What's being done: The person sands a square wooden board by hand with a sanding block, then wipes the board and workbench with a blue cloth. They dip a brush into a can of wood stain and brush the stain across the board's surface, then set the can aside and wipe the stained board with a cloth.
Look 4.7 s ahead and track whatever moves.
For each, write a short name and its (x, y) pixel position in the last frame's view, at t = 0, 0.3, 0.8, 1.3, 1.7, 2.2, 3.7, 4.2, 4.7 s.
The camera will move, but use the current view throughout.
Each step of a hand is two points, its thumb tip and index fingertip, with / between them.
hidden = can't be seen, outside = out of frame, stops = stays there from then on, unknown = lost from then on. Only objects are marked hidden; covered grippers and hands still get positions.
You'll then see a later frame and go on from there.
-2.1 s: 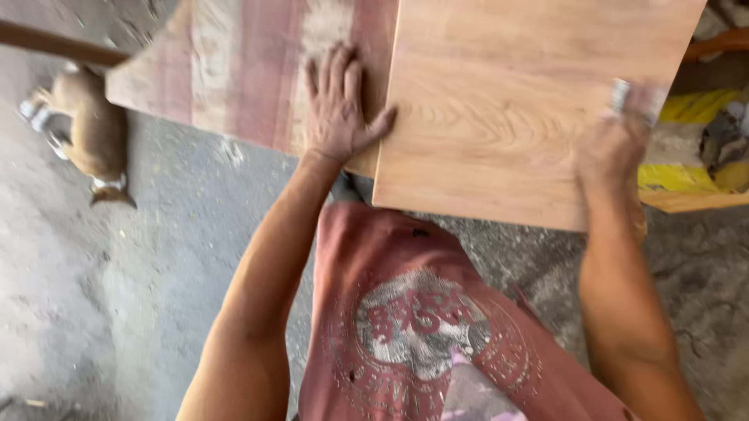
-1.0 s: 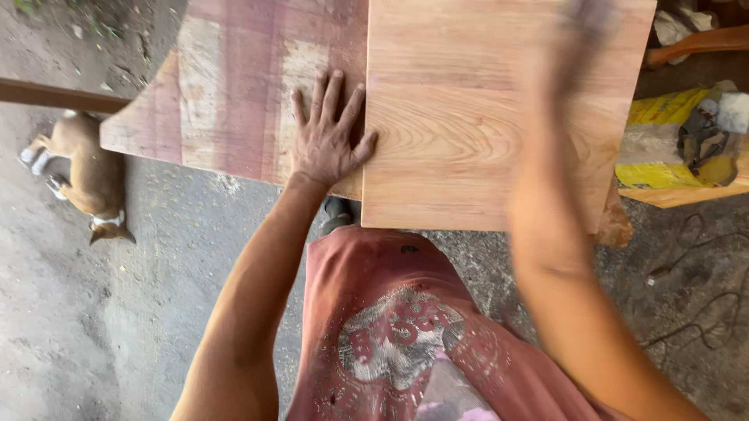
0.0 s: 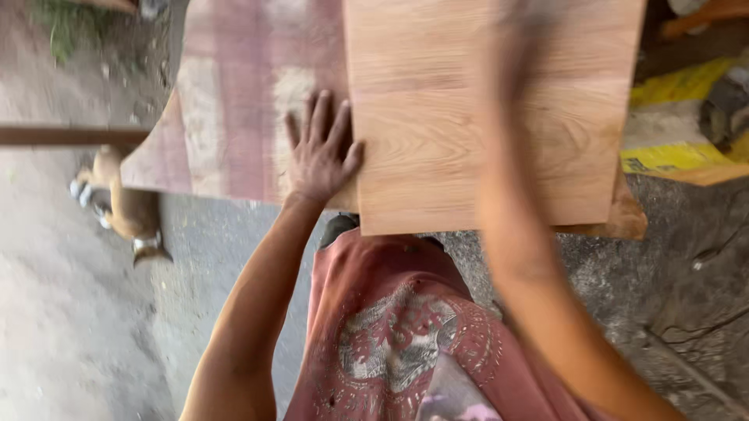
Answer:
square wooden board: (482, 105) (482, 105) (490, 146) (497, 141) (483, 150) (430, 166) (461, 134) stops
pale gray sanding block: (527, 14) (609, 95) (596, 200) (422, 248) (507, 217) (505, 235) (552, 162) (566, 173) (588, 107)
left hand: (361, 143)/(342, 102) (355, 145)/(331, 104) (409, 55)/outside (421, 63)/(400, 5) (423, 71)/outside (416, 67)/(396, 5) (426, 63)/outside stops
right hand: (540, 11)/outside (493, 104)/(514, 74) (547, 199)/(574, 183) (420, 256)/(431, 232) (490, 214)/(510, 198) (479, 241)/(502, 217) (531, 161)/(543, 152) (549, 160)/(573, 142) (559, 147)/(579, 130)

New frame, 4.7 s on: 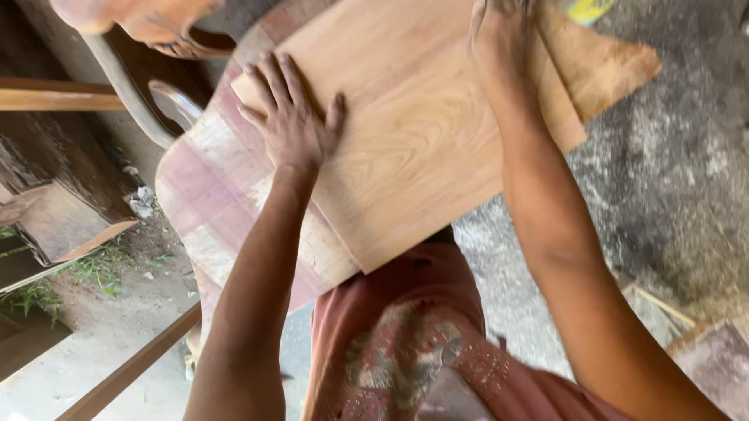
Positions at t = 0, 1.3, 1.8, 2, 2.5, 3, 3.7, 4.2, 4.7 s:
square wooden board: (410, 115) (414, 105) (409, 108) (407, 104) (402, 113) (413, 127) (416, 117) (409, 93) (405, 109)
pale gray sanding block: (501, 7) outside (405, 34) (458, 22) (577, 101) (509, 140) (358, 236) (363, 212) (540, 148)
left hand: (340, 94)/(280, 57) (316, 94)/(282, 57) (311, 100)/(283, 59) (313, 93)/(279, 54) (326, 84)/(276, 52) (318, 89)/(295, 75) (323, 268)/(312, 254) (349, 257)/(332, 247) (408, 276)/(375, 266)
right hand: (505, 58)/(510, 31) outside (389, 54)/(385, 18) (444, 42)/(446, 3) (525, 135)/(540, 107) (480, 167)/(474, 147) (395, 255)/(372, 246) (394, 234)/(367, 236) (535, 149)/(527, 142)

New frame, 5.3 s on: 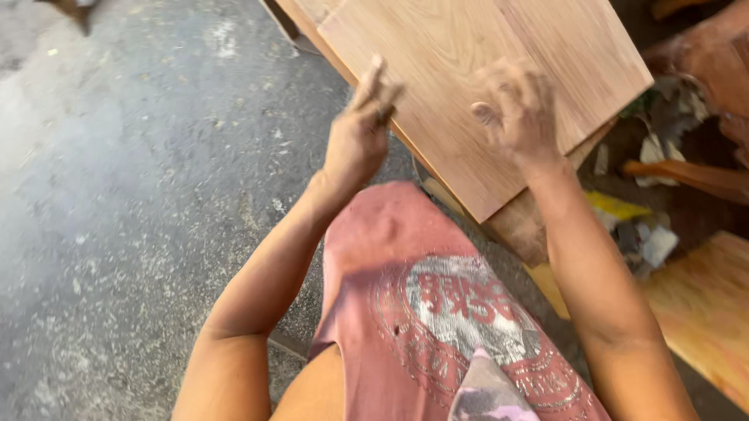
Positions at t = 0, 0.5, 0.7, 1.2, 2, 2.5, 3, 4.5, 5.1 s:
pale gray sanding block: (377, 80) (322, 29) (365, 83) (315, 35) (427, 136) (386, 56) outside (525, 136) (463, 103)
dark sandpaper piece: hidden hidden hidden hidden hidden hidden hidden (448, 82) (467, 119)
left hand: (387, 112)/(395, 93) (361, 64)/(352, 32) (366, 73)/(362, 41) (344, 57)/(336, 31) (407, 127)/(419, 103) (375, 56)/(395, 16) (395, 49)/(406, 12) (433, 79)/(448, 80) (455, 122)/(454, 79)
right hand: (463, 117)/(476, 82) (472, 107)/(490, 61) (474, 108)/(490, 59) (472, 112)/(488, 65) (480, 102)/(489, 65) (503, 96)/(520, 63) (518, 90)/(531, 62) (559, 117)/(543, 136) (474, 110)/(473, 109)

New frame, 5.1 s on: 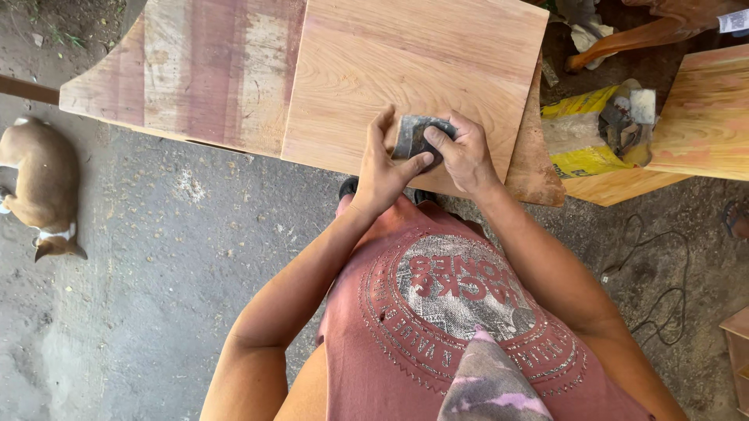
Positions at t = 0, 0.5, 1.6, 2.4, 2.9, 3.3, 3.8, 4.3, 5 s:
square wooden board: (412, 84) (412, 84) (400, 98) (399, 91) (401, 98) (397, 98) (398, 83) (417, 85) (417, 85)
pale gray sanding block: (415, 131) (426, 125) (366, 113) (283, 77) (373, 69) (339, 53) (484, 170) (415, 148) (447, 94)
dark sandpaper piece: (427, 140) (437, 120) hidden hidden hidden hidden (504, 173) (416, 149) (445, 96)
left hand: (421, 150)/(396, 119) (436, 135)/(441, 137) (379, 125)/(382, 99) (315, 85)/(300, 54) (385, 81)/(386, 50) (362, 64)/(365, 32) (492, 187)/(500, 172) (412, 155)/(414, 143) (305, 69)/(272, 49)
right hand: (428, 130)/(425, 129) (438, 113)/(446, 106) (458, 68)/(474, 20) (464, 64)/(480, 17) (474, 64)/(482, 21) (469, 65)/(480, 24) (554, 31)/(503, 28) (423, 142)/(417, 139) (429, 106)/(431, 85)

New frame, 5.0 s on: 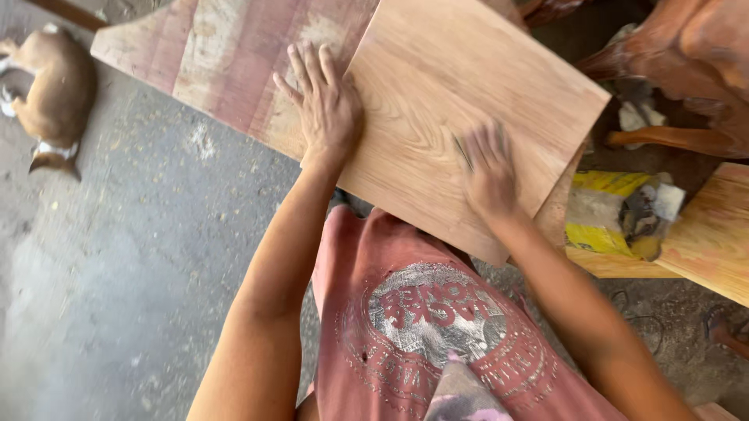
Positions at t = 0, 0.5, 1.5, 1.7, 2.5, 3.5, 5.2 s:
pale gray sanding block: (482, 146) (404, 62) (380, 56) (404, 77) (369, 34) (429, 28) (365, 164)
dark sandpaper piece: (480, 147) (402, 65) (378, 59) (402, 78) (366, 36) (427, 30) hidden
left hand: (349, 79)/(321, 49) (345, 81)/(315, 52) (341, 82)/(313, 53) (339, 83)/(314, 53) (349, 78)/(307, 53) (353, 80)/(310, 56) (366, 100)/(349, 53)
right hand: (460, 152)/(469, 132) (391, 81)/(385, 61) (367, 81)/(360, 60) (380, 98)/(374, 77) (361, 58)/(354, 31) (408, 43)/(406, 23) (395, 196)/(412, 180)

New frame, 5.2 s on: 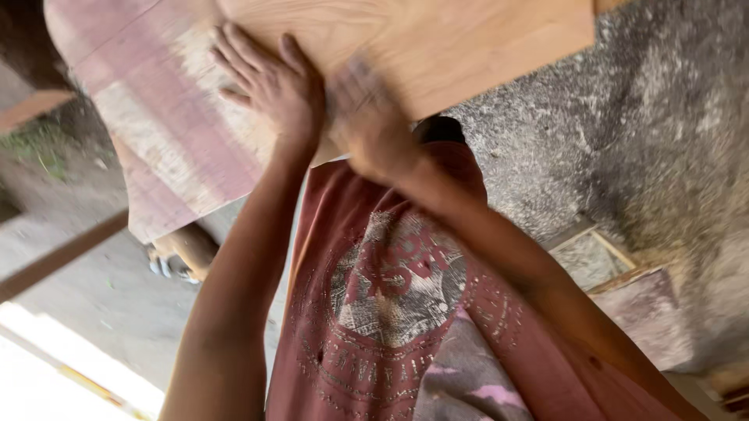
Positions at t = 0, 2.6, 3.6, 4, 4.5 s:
pale gray sanding block: (353, 82) hidden (363, 91) (291, 84) outside
dark sandpaper piece: hidden hidden (360, 92) (288, 87) outside
left hand: (286, 31)/(226, 14) (308, 27)/outside (293, 30)/outside (225, 22)/outside (245, 26)/outside

